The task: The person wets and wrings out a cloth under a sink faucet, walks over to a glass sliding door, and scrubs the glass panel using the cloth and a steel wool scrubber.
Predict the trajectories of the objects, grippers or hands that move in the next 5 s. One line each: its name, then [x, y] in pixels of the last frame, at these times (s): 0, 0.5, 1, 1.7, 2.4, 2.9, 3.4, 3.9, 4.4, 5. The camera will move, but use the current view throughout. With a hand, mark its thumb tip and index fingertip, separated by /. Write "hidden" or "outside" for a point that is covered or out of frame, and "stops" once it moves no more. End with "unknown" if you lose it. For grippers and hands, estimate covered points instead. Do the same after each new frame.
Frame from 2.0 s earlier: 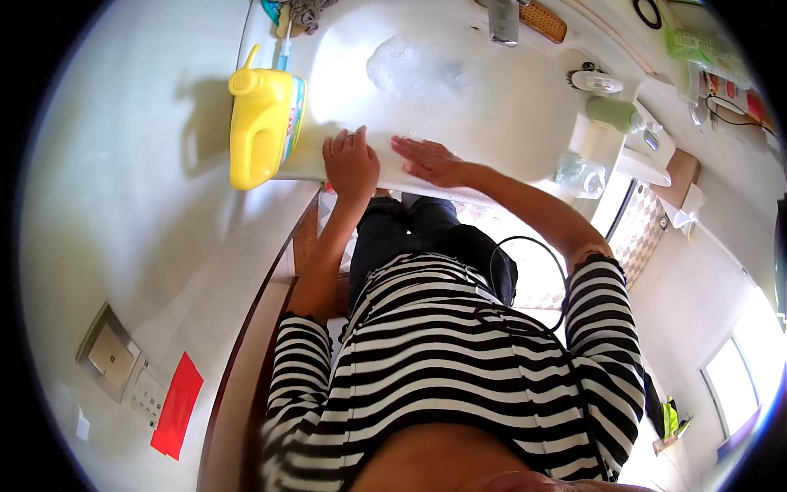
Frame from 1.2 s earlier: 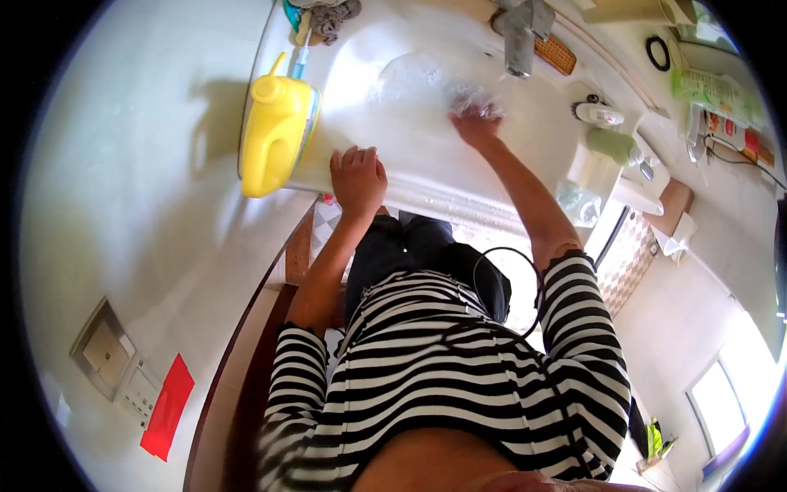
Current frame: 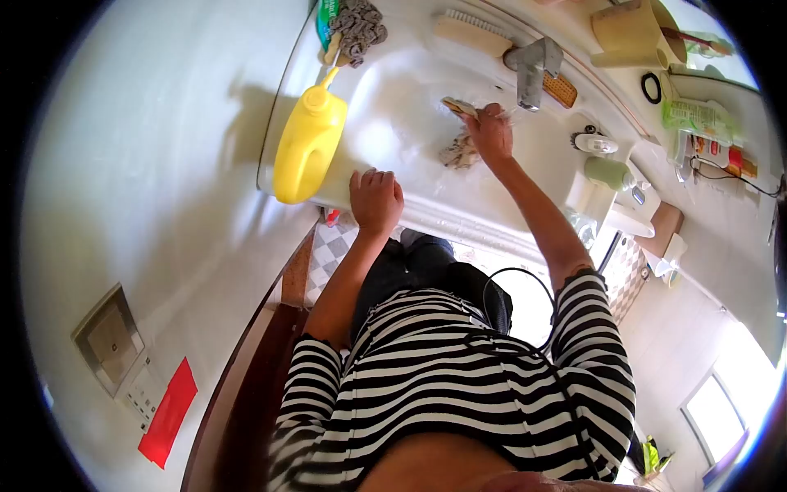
beige cleaning cloth: [462, 135] [459, 131] [467, 145] [458, 149] [454, 150] [464, 147] [454, 152] [448, 170] [446, 178] [458, 177]
left hand: [393, 179]/[389, 179] [394, 182]/[394, 176] [398, 182]/[396, 178] [430, 136]/[441, 144] [440, 133]/[448, 141] [451, 127]/[475, 128] [448, 131]/[466, 127] [434, 146]/[450, 139] [434, 158]/[452, 155] [432, 151]/[449, 150]
right hand: [465, 121]/[478, 113] [444, 137]/[441, 125] [477, 138]/[481, 134] [470, 142]/[469, 137] [450, 156]/[460, 137] [462, 164]/[467, 133] [451, 153]/[463, 141] [465, 167]/[472, 146] [520, 118]/[535, 91] [451, 154]/[450, 152]

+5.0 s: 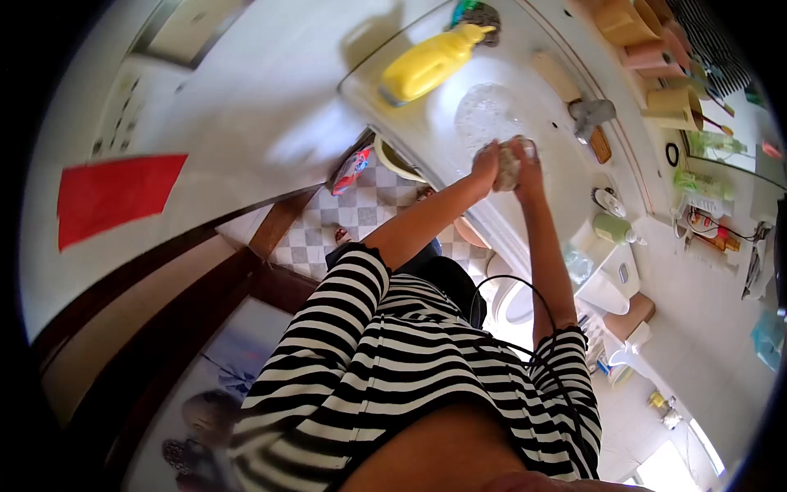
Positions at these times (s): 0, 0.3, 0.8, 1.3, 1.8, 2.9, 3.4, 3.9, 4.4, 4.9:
beige cleaning cloth: [507, 167] [498, 181] hidden hidden hidden [121, 41] hidden hidden hidden hidden
left hand: [493, 140]/[503, 149] [347, 209]/[372, 194] [238, 289]/[239, 288] [183, 269]/[185, 267] [129, 199]/[130, 196] [93, 124]/[94, 125] unknown
right hand: [516, 141]/[513, 141] [504, 161]/[480, 164] [337, 254]/[351, 255] [220, 166]/[230, 159] [171, 139]/[179, 130] [119, 44]/[123, 39] [127, 35]/[132, 29] unknown

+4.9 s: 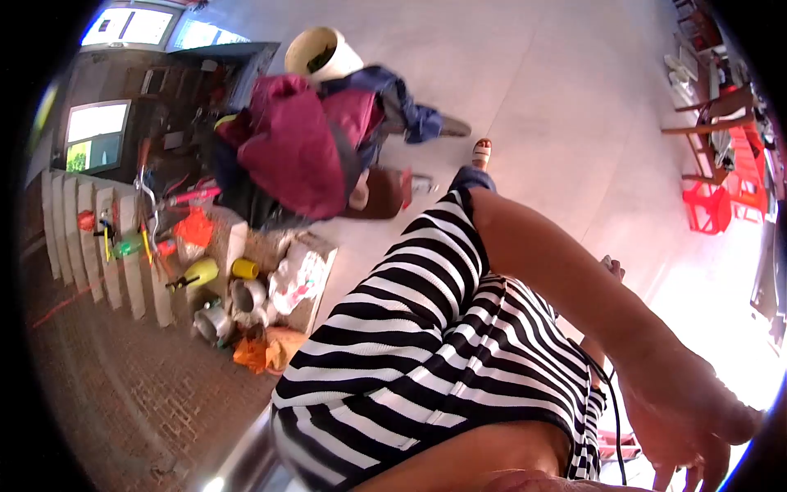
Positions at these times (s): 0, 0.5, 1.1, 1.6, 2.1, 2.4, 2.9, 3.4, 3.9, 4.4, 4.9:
right hand: [597, 268]/[607, 261] [622, 178]/[629, 179] outside outside unknown

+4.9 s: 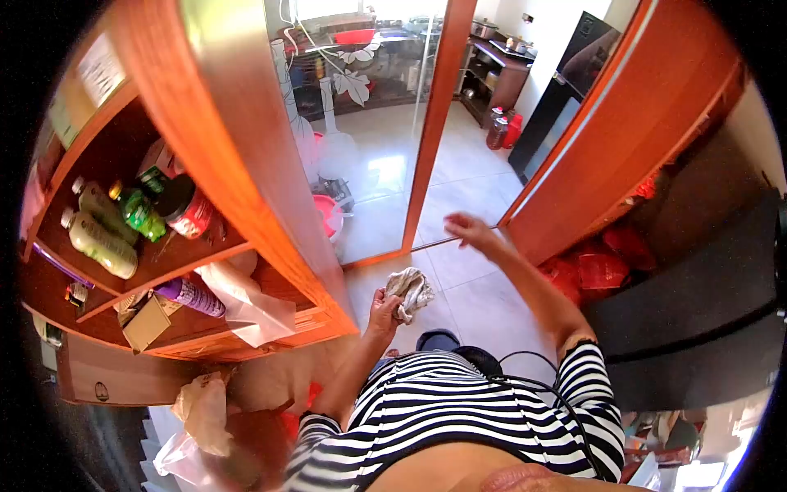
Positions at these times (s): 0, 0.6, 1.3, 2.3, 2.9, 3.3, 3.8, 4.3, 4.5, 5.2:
beige cleaning cloth: [408, 293] [413, 226] [413, 225] [430, 183] outside [365, 45] hidden [341, 41] outside outside
wood-framed glass sliding door: [366, 123] [362, 133] [404, 124] [398, 22] stops
left hand: [401, 299]/[394, 289] [411, 231]/[398, 231] [411, 229]/[401, 231] [439, 194]/[426, 186] [410, 204]/[409, 202] [393, 217]/[392, 216] [366, 265]/[365, 265] [357, 195]/[344, 194] [340, 150]/[307, 145] [334, 143]/[295, 142]
right hand: [447, 226]/[444, 221] [435, 82]/[432, 76] [466, 86]/[462, 80] [440, 159]/[429, 187] outside [369, 40]/[350, 35] unknown

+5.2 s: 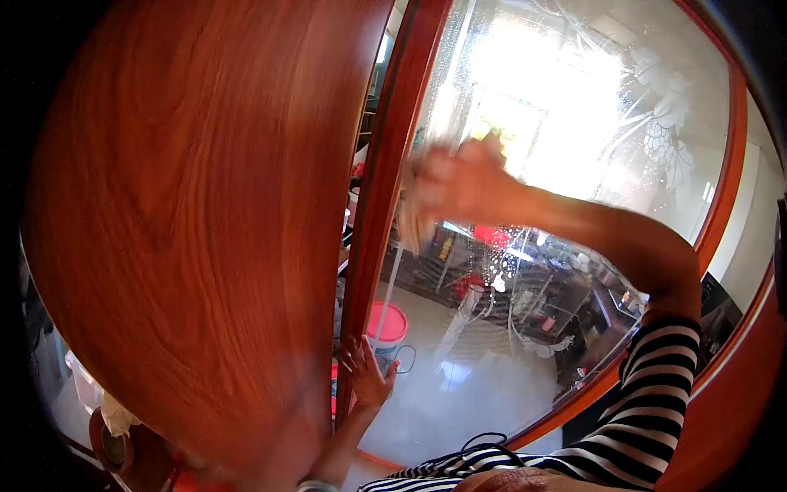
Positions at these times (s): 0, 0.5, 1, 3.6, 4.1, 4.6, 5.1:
beige cleaning cloth: [437, 191] outside hidden hidden [528, 416] [633, 303] [487, 399]
left hand: [399, 363]/[362, 338] [405, 353]/[364, 320] [400, 357]/[363, 326] [469, 451]/[474, 440] [433, 481]/[439, 471] outside/[417, 487] outside
right hand: [434, 198]/[416, 192] outside unknown

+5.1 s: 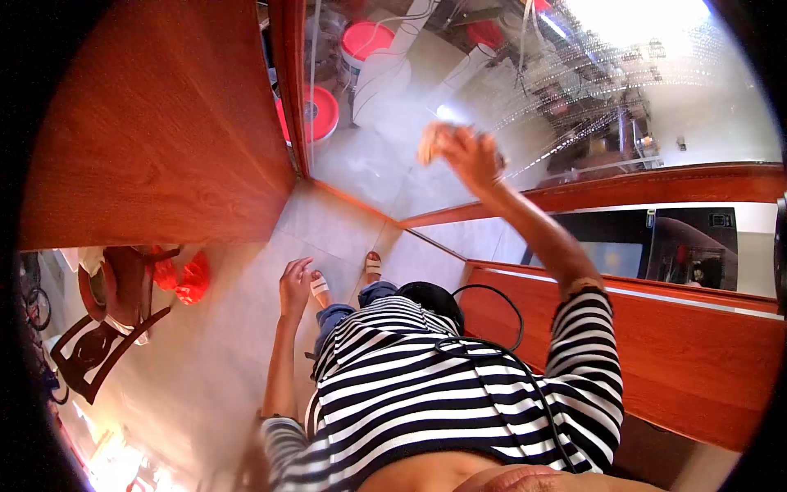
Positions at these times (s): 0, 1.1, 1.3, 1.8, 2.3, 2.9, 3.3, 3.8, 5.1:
beige cleaning cloth: [453, 144] outside hidden [355, 136] [592, 48] [470, 186] [432, 194] [489, 185] [422, 181]
left hand: [308, 270]/[311, 259] [282, 301]/[282, 293] [291, 281]/[292, 273] [276, 316]/[277, 308] [275, 291]/[278, 283] [311, 276]/[314, 267] [342, 295]/[342, 287] [337, 326]/[336, 319] [387, 326]/[380, 325]
right hand: [451, 149]/[444, 134] outside unknown

